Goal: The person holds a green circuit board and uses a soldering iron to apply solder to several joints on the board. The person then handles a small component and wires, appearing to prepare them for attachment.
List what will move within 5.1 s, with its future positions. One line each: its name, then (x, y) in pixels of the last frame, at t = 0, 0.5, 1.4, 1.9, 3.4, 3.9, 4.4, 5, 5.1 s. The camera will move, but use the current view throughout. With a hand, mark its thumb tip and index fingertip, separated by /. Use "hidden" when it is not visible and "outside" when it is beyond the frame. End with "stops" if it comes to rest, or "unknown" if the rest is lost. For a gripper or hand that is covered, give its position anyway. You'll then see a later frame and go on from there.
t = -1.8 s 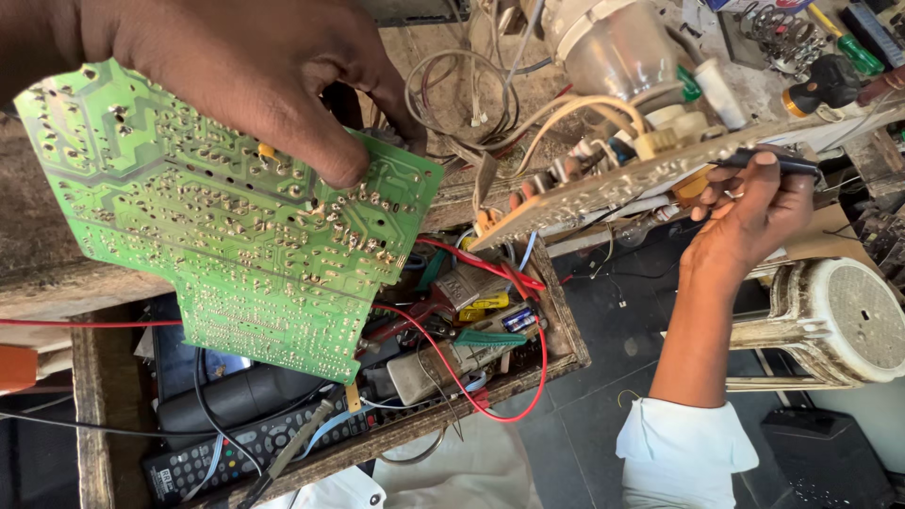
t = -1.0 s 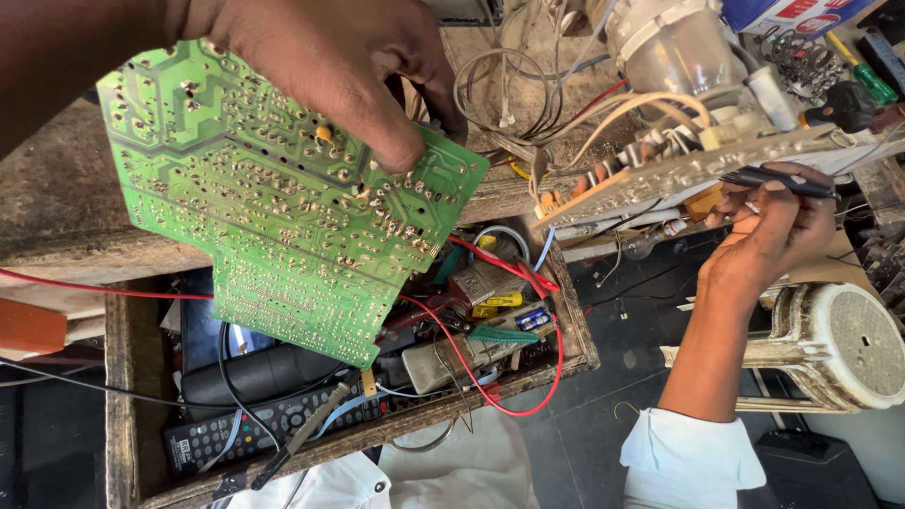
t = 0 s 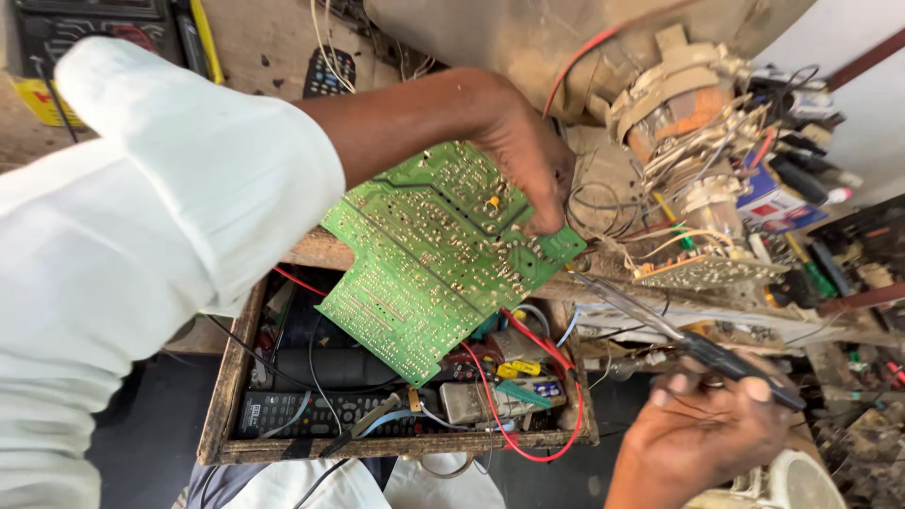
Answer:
black-handled soldering iron: (693, 344) (659, 326) (659, 334) (656, 331) (664, 318) (661, 324) (657, 335) stops
right hand: (751, 393)/(725, 384) (722, 363)/(709, 350) (717, 376)/(709, 360) (711, 376)/(706, 360) (724, 365)/(723, 341) (719, 370)/(717, 343) (714, 374)/(714, 358) stops

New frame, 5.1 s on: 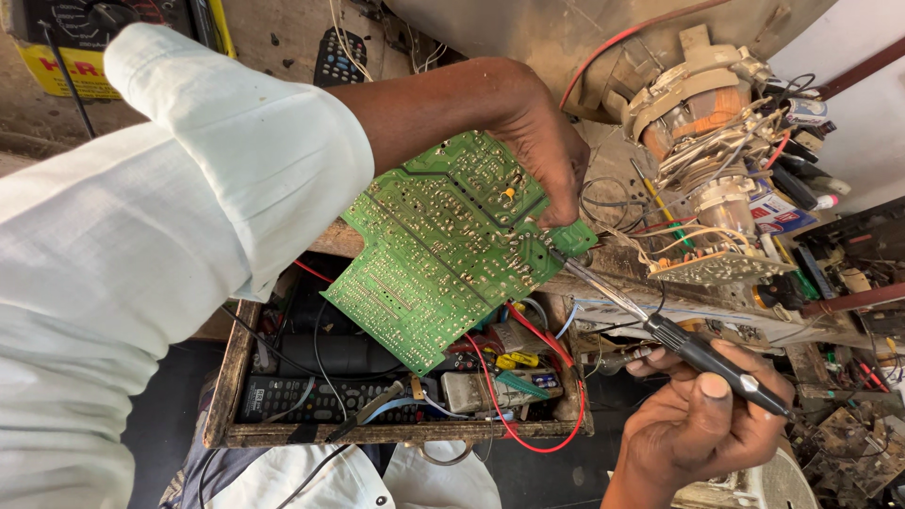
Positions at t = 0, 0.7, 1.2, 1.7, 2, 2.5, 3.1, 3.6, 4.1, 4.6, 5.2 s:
green circuit board: (445, 245) (445, 246) (430, 241) (419, 238) (417, 238) (414, 235) (415, 238) (425, 254) (428, 257) (433, 263) (438, 262)
black-handled soldering iron: (665, 329) (772, 358) (743, 350) (734, 346) (730, 343) (730, 340) (725, 338) (734, 353) (699, 368) (641, 338) (628, 332)
left hand: (545, 228)/(525, 226) (536, 232)/(525, 231) (512, 239)/(525, 190) (494, 233)/(504, 194) (492, 229)/(508, 201) (487, 231)/(497, 196) (492, 230)/(499, 198) (517, 249)/(540, 206) (525, 240)/(509, 238) (532, 238)/(517, 235) (535, 239)/(521, 238)
right hand: (719, 368)/(718, 353) (817, 396)/(801, 393) (773, 364)/(765, 362) (763, 359)/(765, 356) (759, 358)/(757, 357) (759, 355)/(756, 352) (753, 350)/(750, 349) (782, 390)/(757, 361) (765, 416)/(734, 402) (691, 389)/(688, 362) (677, 376)/(676, 353)

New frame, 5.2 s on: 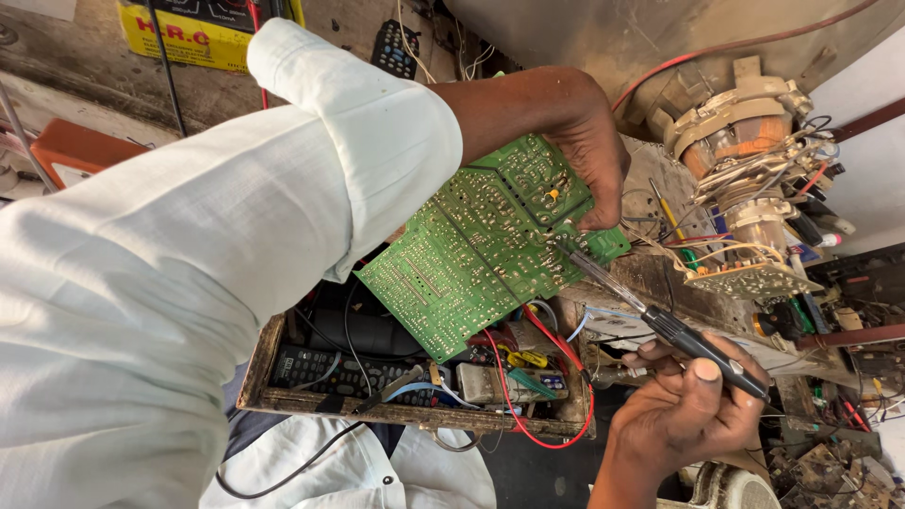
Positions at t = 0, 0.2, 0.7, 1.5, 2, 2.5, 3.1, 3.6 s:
green circuit board: (485, 243) (486, 243) (485, 241) (485, 241) (485, 240) (481, 235) (474, 229) (467, 229)
black-handled soldering iron: (660, 322) (661, 320) (660, 321) (665, 324) (662, 321) (789, 397) (753, 347) (739, 341)
left hand: (581, 229)/(565, 229) (582, 229)/(566, 229) (581, 231)/(566, 230) (581, 228)/(567, 227) (583, 229)/(567, 229) (581, 227)/(561, 227) (557, 229)/(552, 224) (545, 232)/(548, 211)
right hand: (706, 365)/(705, 346) (706, 359)/(707, 344) (708, 364)/(708, 347) (712, 372)/(711, 350) (709, 365)/(707, 346) (875, 439)/(890, 428) (774, 358)/(767, 357) (759, 349)/(756, 349)

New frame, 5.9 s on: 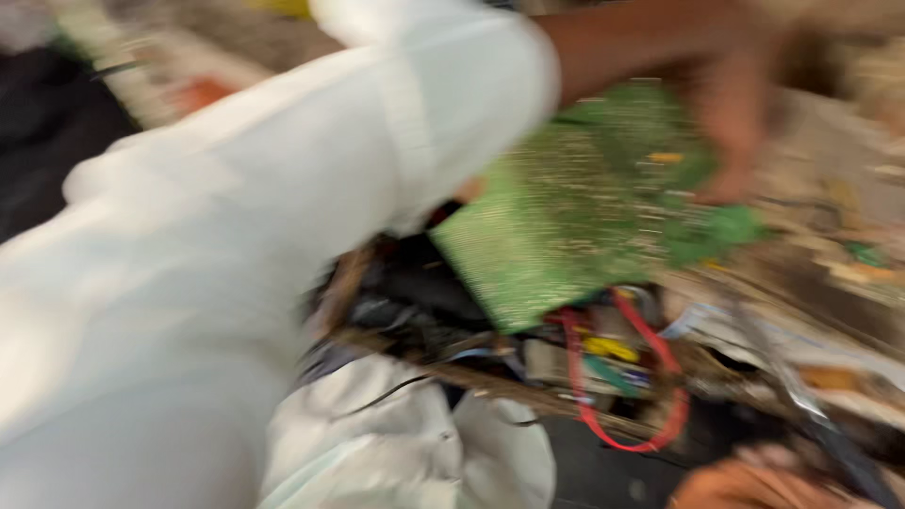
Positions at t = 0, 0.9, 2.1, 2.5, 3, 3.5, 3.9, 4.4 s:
green circuit board: (580, 205) (628, 269) stops
black-handled soldering iron: (806, 403) (818, 453) (827, 458) (821, 454) (789, 449) (778, 452) (755, 443) (762, 450)
left hand: (700, 236)/(676, 238) (760, 285)/(737, 274) stops
right hand: (811, 467)/(746, 466) outside outside outside outside outside/(816, 508) (737, 503)/(799, 508) (747, 507)/outside

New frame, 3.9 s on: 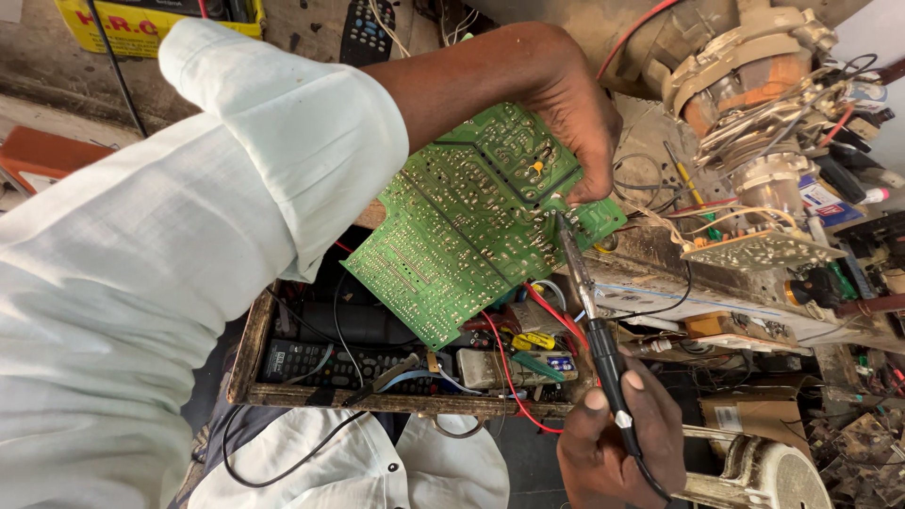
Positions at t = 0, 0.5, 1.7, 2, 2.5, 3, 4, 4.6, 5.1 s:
black-handled soldering iron: (601, 339) (605, 343) (612, 340) (612, 342) (653, 357) (627, 360) (609, 340) (605, 332) (645, 332)
right hand: (600, 392)/(638, 377) (606, 393)/(646, 378) (617, 396)/(654, 377) (618, 397)/(662, 377) (712, 388)/(662, 376) (659, 393)/(616, 375) (641, 377)/(645, 356) (636, 368)/(643, 350) (689, 376)/(680, 354)

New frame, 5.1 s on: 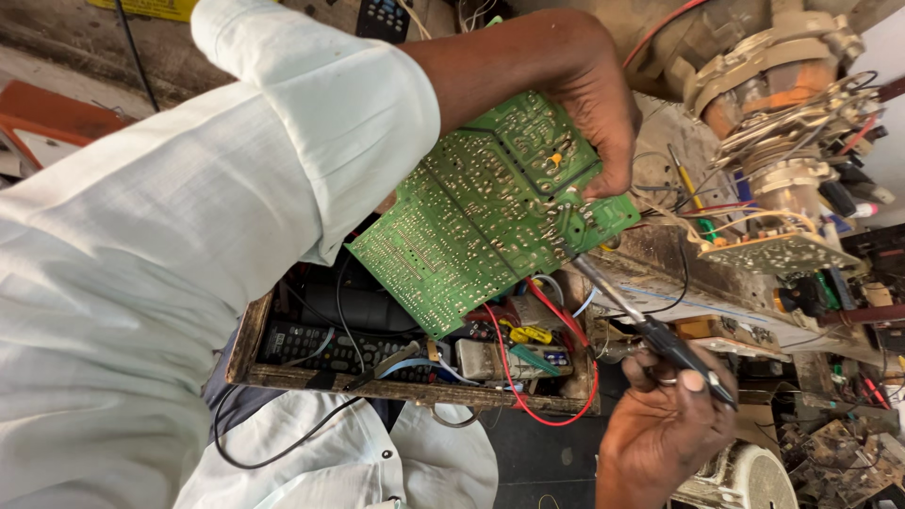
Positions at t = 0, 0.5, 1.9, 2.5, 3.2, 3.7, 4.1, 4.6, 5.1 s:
green circuit board: (484, 209) (485, 212) (482, 208) (483, 209) (478, 210) (477, 208) (485, 202) (497, 201) (504, 207)
black-handled soldering iron: (652, 329) (685, 315) (688, 305) (684, 307) (743, 369) (707, 364) (676, 359) (677, 364) (650, 350)
left hand: (586, 200)/(571, 205) (585, 199)/(570, 201) (581, 194)/(567, 194) (582, 198)/(568, 198) (576, 209)/(559, 206) (567, 202)/(556, 205) (577, 199)/(558, 196) (585, 202)/(568, 192) (579, 191)/(584, 171)
right hand: (694, 375)/(685, 352) (725, 368)/(722, 343) (724, 356)/(724, 332) (719, 354)/(717, 331) (793, 432)/(788, 412) (757, 422)/(739, 400) (724, 406)/(724, 391) (726, 413)/(723, 394) (690, 398)/(690, 374)

